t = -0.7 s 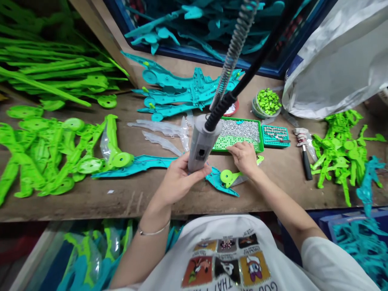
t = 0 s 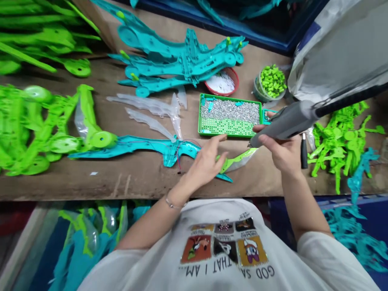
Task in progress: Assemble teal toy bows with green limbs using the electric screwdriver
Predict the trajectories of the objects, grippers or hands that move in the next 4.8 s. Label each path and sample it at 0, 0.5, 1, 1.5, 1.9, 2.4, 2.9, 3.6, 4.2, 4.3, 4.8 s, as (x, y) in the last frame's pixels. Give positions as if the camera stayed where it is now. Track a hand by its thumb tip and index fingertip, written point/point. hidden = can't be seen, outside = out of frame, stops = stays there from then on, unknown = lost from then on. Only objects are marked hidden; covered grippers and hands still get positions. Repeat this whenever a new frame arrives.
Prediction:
grey electric screwdriver: (288, 123) (319, 124) (295, 122) (290, 119) (324, 129) (306, 136) (314, 122) (296, 117) (323, 132) (309, 145) (284, 147)
left hand: (229, 154)/(230, 138) (235, 171)/(238, 161) (233, 169)/(237, 160) (233, 169)/(237, 160) (233, 169)/(236, 160) (232, 169)/(237, 160) (233, 169)/(237, 161) (238, 166)/(242, 159) (243, 165)/(245, 156) stops
right hand: (259, 137)/(261, 128) (285, 118)/(283, 109) (270, 116)/(270, 113) (265, 115)/(266, 113) (285, 121)/(287, 118) (278, 130)/(279, 128) (280, 117)/(281, 115) (270, 115)/(270, 116) (279, 130)/(282, 124) (273, 140)/(276, 133) (252, 150)/(255, 145)

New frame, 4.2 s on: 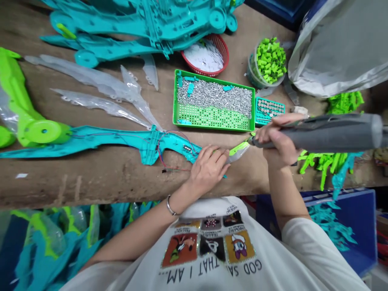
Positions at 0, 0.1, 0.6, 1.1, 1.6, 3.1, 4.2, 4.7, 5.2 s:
grey electric screwdriver: (324, 134) (305, 148) (274, 146) (299, 112) (290, 108) (272, 159) (257, 104) stops
teal toy bow with green limbs: (151, 145) (151, 145) (151, 145) (151, 145) (151, 145) (135, 153) (181, 169) (202, 170) (206, 166)
left hand: (228, 164)/(231, 153) (228, 164)/(231, 154) (228, 164)/(231, 153) (227, 164)/(231, 153) (228, 163)/(231, 152) (221, 168)/(218, 150) (176, 178)/(182, 164) (165, 177)/(173, 167) (191, 168)/(195, 160)
right hand: (273, 130)/(277, 122) (264, 142)/(268, 133) (238, 150)/(242, 144) (267, 107)/(272, 103) (263, 105)/(265, 105) (230, 151)/(231, 136) (229, 181)/(236, 158) (235, 186)/(233, 181) (229, 181)/(227, 178)

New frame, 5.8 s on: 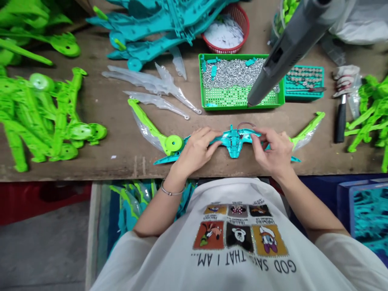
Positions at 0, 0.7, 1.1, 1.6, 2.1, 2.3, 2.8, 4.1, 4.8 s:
left hand: (221, 142)/(224, 136) (223, 140)/(223, 139) (223, 137)/(222, 138) (229, 136)/(234, 132) (240, 137)/(242, 137) (236, 140)/(241, 142) (240, 150)/(245, 142) (241, 147)/(240, 135) (236, 137)/(245, 122)
right hand: (254, 139)/(253, 131) (245, 141)/(244, 122) (247, 140)/(250, 121) (244, 149)/(241, 147) (266, 144)/(268, 133) (269, 133)/(264, 131) (251, 136)/(248, 133) (248, 134)/(247, 129) (253, 143)/(247, 126)

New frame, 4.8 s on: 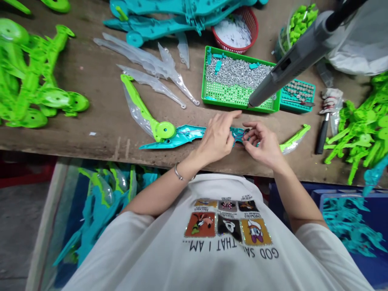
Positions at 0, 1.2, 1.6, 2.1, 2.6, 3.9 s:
left hand: (230, 134)/(241, 121) (234, 133)/(235, 135) (233, 138)/(238, 136) (231, 137)/(239, 130) (230, 136)/(241, 127) (233, 136)/(233, 137)
right hand: (244, 143)/(242, 126) (241, 139)/(240, 128) (238, 142)/(236, 133) (243, 140)/(243, 130) (244, 135)/(241, 128) (235, 151)/(236, 145)

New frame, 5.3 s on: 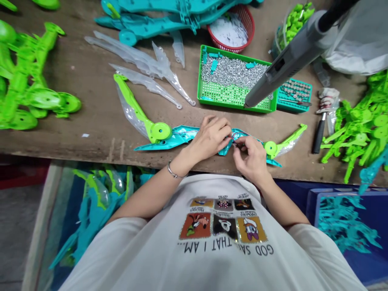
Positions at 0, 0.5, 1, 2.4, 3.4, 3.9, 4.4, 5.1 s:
left hand: (229, 136)/(230, 137) (230, 136)/(230, 139) (230, 140)/(234, 140) (229, 158)/(232, 140) stops
right hand: (236, 149)/(234, 145) (241, 143)/(237, 144) (242, 132)/(234, 132) (241, 132)/(234, 128) (237, 132)/(234, 130) (237, 132)/(233, 129) (234, 133)/(230, 130) (236, 133)/(230, 131)

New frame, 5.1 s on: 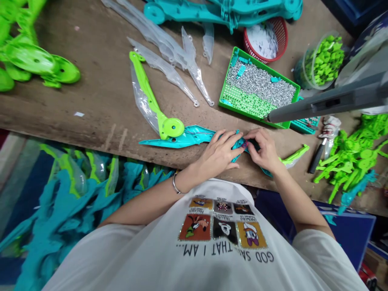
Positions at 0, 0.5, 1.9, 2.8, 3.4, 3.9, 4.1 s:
right hand: (249, 143)/(244, 140) (247, 144)/(244, 140) (245, 143)/(247, 137) (258, 141)/(258, 132) (268, 156)/(266, 153) (265, 153)/(260, 151) (265, 153)/(263, 151)

